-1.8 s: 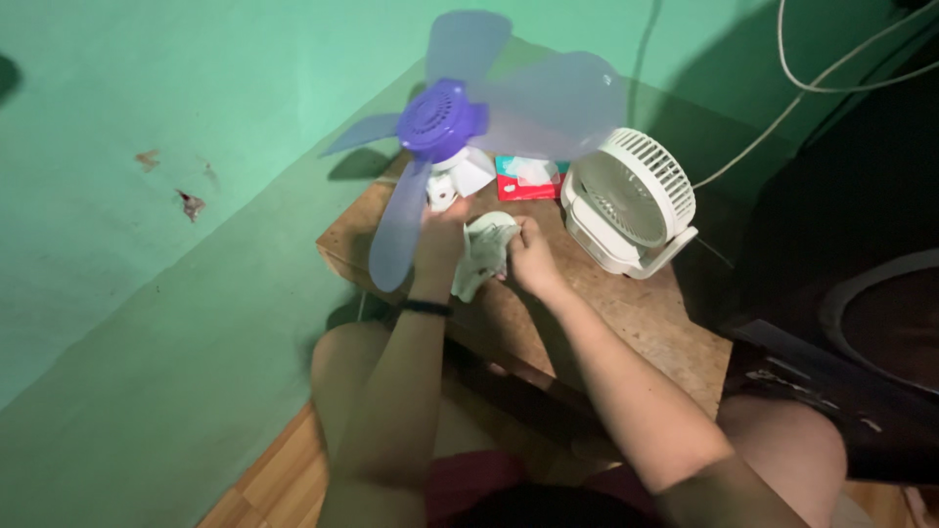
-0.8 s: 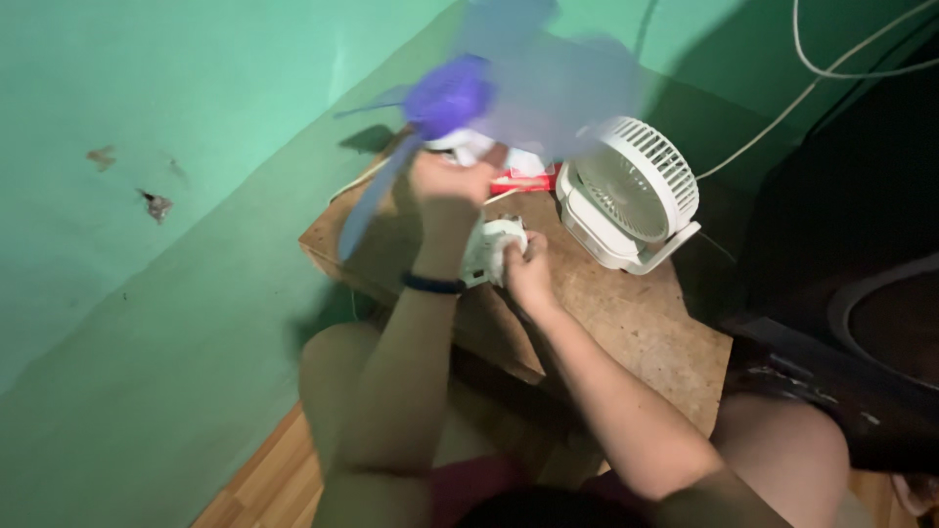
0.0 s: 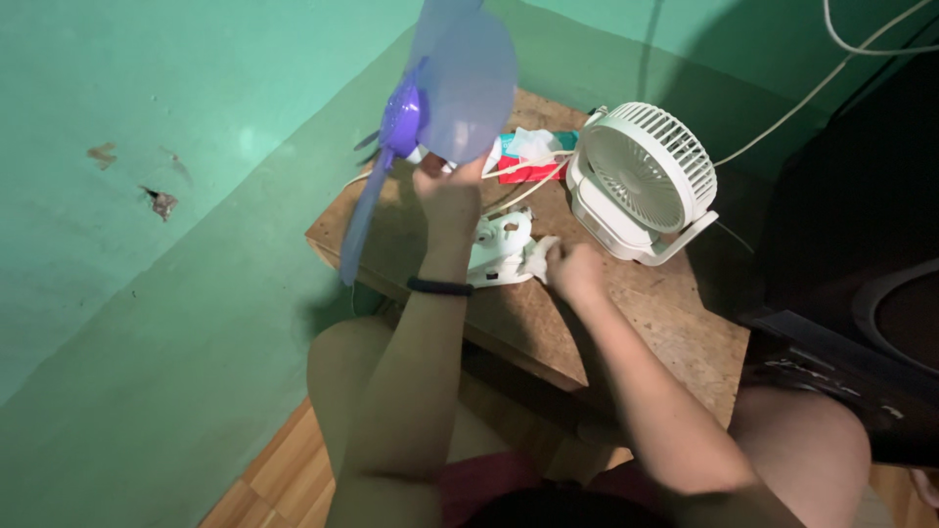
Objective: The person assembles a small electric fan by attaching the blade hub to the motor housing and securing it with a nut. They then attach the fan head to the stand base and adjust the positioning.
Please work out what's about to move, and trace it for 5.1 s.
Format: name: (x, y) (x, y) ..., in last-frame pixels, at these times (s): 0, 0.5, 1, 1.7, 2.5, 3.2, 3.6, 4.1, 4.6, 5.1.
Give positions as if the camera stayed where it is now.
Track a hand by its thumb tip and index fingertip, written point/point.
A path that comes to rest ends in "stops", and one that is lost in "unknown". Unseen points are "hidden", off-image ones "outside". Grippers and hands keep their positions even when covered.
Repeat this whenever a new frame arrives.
white clip fan with purple blades: (437, 155) (477, 153) (476, 150) (490, 116) (494, 100) (491, 91) (489, 84) (491, 84) (496, 87) (498, 89)
crumpled white wet wipe: (540, 258) (518, 235) (519, 224) (520, 222) (513, 242) (507, 212) (517, 209) stops
left hand: (486, 139)/(469, 125) (515, 146)/(504, 143) (521, 140)/(507, 132) (524, 106)/(510, 96) (525, 89)/(510, 91) (519, 76)/(503, 82) (519, 74)/(503, 80) (523, 77)/(503, 88) (528, 77)/(505, 85) (528, 85)/(504, 79)
right hand: (551, 242)/(557, 247) (519, 268)/(506, 235) (525, 263)/(507, 233) (512, 253)/(506, 226) (512, 256)/(510, 218) (509, 223)/(508, 202) (510, 235)/(514, 213) (508, 214)/(509, 206) (538, 195)/(535, 200) (528, 176)/(522, 187)

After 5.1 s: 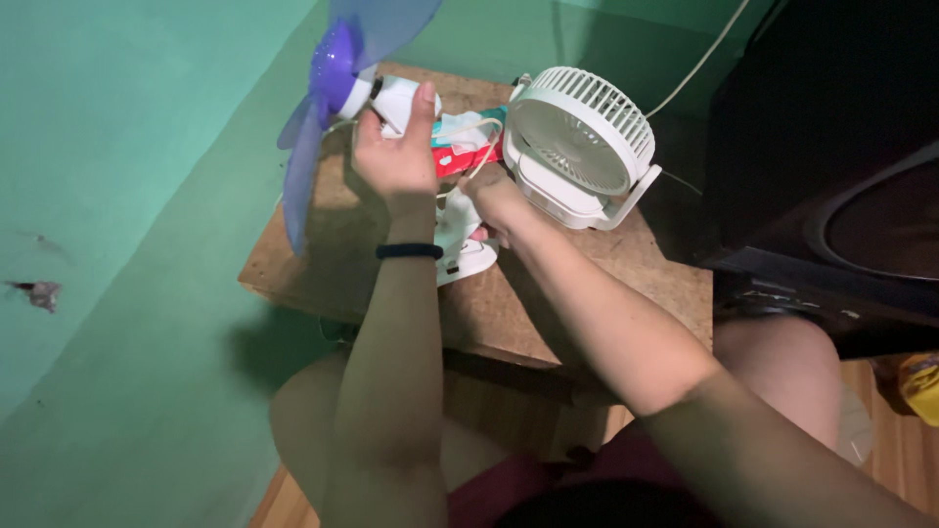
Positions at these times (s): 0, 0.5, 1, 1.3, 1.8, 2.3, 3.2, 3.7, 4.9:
white clip fan with purple blades: (396, 103) (399, 104) (399, 88) (404, 89) (401, 88) (399, 85) (402, 84) (404, 87) (406, 91)
crumpled white wet wipe: (459, 216) (458, 219) (436, 201) (446, 211) (431, 265) (448, 254) (458, 265) (454, 272) (463, 266)
left hand: (426, 91)/(401, 90) (426, 96)/(409, 100) (418, 95)/(412, 106) (422, 96)/(417, 109) (420, 101)/(415, 109) stops
right hand: (457, 181)/(455, 194) (458, 190)/(459, 199) (443, 236)/(427, 204) (447, 215)/(438, 193) (433, 302)/(419, 283) (476, 253)/(469, 239) (484, 247)/(484, 232) (468, 292)/(447, 275) (483, 276)/(470, 270)

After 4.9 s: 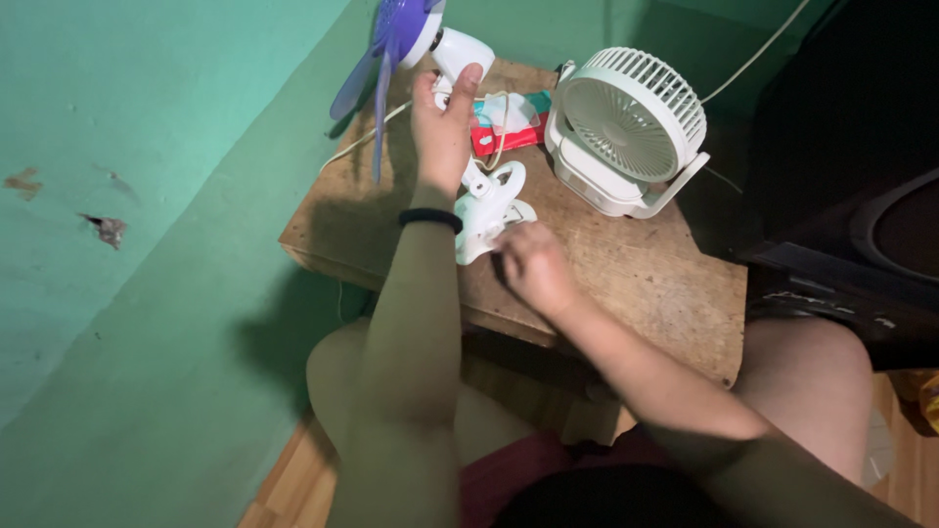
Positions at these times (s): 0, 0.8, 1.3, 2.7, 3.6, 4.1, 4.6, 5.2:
crumpled white wet wipe: (494, 239) (511, 218) (509, 216) hidden hidden (509, 221) (518, 212) (511, 223)
right hand: (513, 250)/(502, 243) (510, 216)/(509, 213) (507, 218)/(499, 212) (516, 233)/(514, 230) (499, 227)/(490, 206) (520, 233)/(504, 228) (524, 218)/(504, 212) (524, 253)/(504, 235)

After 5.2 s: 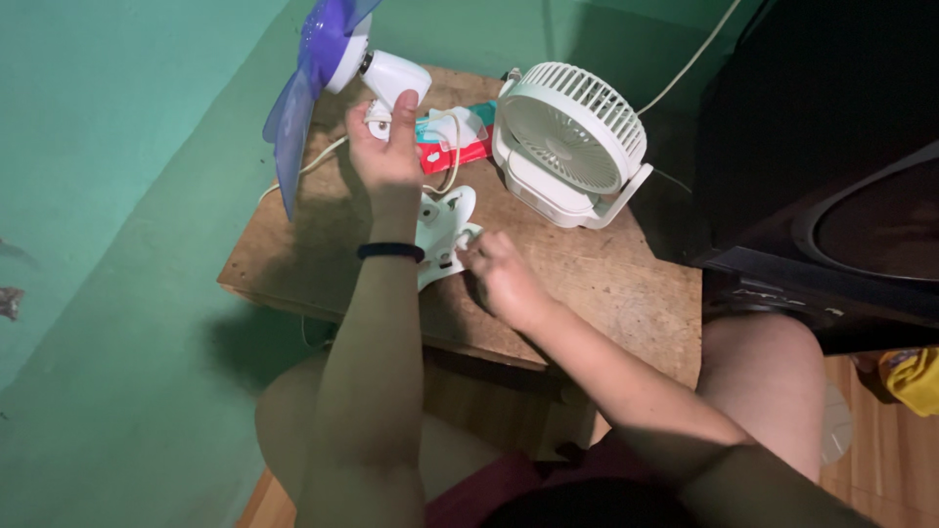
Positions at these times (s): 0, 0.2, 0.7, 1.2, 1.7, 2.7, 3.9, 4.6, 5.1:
white clip fan with purple blades: (395, 76) (394, 77) (396, 81) (397, 80) (394, 85) (392, 71) (321, 84) (346, 135) (341, 169)
crumpled white wet wipe: (467, 239) (473, 237) (478, 225) (480, 239) (475, 233) (453, 252) (443, 14) (455, 33) (410, 79)
left hand: (408, 98)/(386, 97) (409, 99)/(387, 99) (413, 103)/(393, 103) (414, 104)/(389, 103) (411, 106)/(383, 103) (440, 198)/(442, 189) (355, 39)/(430, 11) (362, 66)/(430, 32) (372, 118)/(429, 99)
right hand: (482, 269)/(461, 252) (498, 261)/(471, 250) (500, 249)/(470, 232) (506, 268)/(476, 249) (479, 249)/(468, 239) (463, 258)/(454, 243) (465, 44)/(457, 6) (483, 17)/(468, 8) (430, 84)/(425, 68)

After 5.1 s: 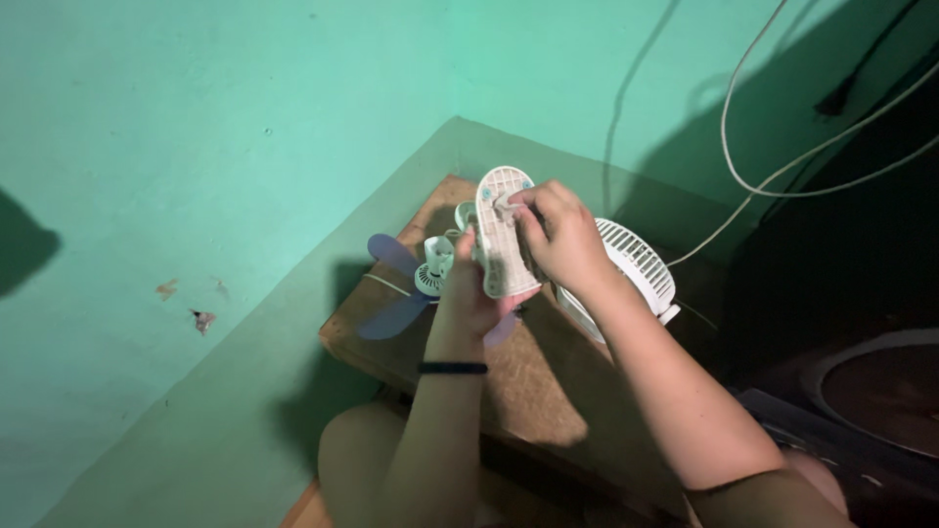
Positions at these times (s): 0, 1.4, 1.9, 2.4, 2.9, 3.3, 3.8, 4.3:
crumpled white wet wipe: (506, 207) (520, 225) (513, 222) (534, 221) (520, 253) (521, 209) (534, 270) (539, 259)
left hand: (471, 225)/(512, 216) (501, 222)/(501, 200) (490, 215)/(493, 192) (485, 217)/(489, 194) (476, 216)/(482, 194) (484, 217)/(489, 193) (496, 211)/(502, 186) (505, 207)/(512, 184)
right hand: (520, 212)/(518, 201) (536, 228)/(534, 219) (518, 227)/(514, 219) (550, 219)/(544, 215) (540, 259)/(527, 247) (528, 226)/(524, 212) (547, 278)/(543, 272) (545, 272)/(537, 256)

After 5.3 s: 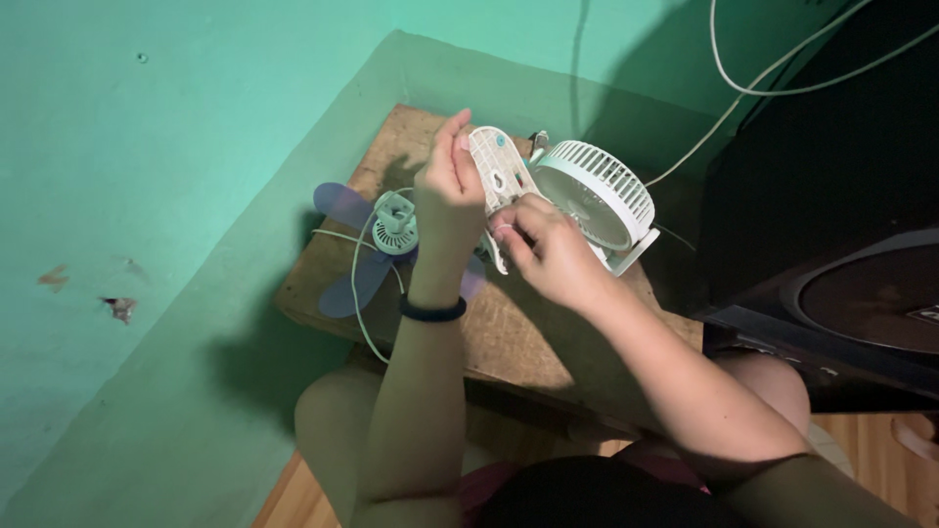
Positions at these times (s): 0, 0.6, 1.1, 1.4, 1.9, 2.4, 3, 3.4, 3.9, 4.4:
crumpled white wet wipe: (500, 223) (499, 245) (491, 250) (512, 220) (476, 163) (473, 163) (515, 163) (481, 154) stops
left hand: (459, 142)/(465, 114) (438, 136)/(448, 122) (428, 139)/(440, 129) (423, 138)/(436, 129) (428, 138)/(440, 126) (442, 148)/(453, 143) (460, 167)/(457, 158) (472, 170)/(464, 174) (482, 170)/(473, 178) (467, 165)/(469, 178)
right hand: (502, 234)/(499, 226) (508, 263)/(503, 257) (510, 263)/(507, 263) (531, 227)/(530, 222) (482, 163)/(487, 150) (479, 179)/(475, 156) (517, 146)/(512, 138) (490, 164)/(490, 149) (492, 168)/(493, 146) (484, 184)/(475, 158)

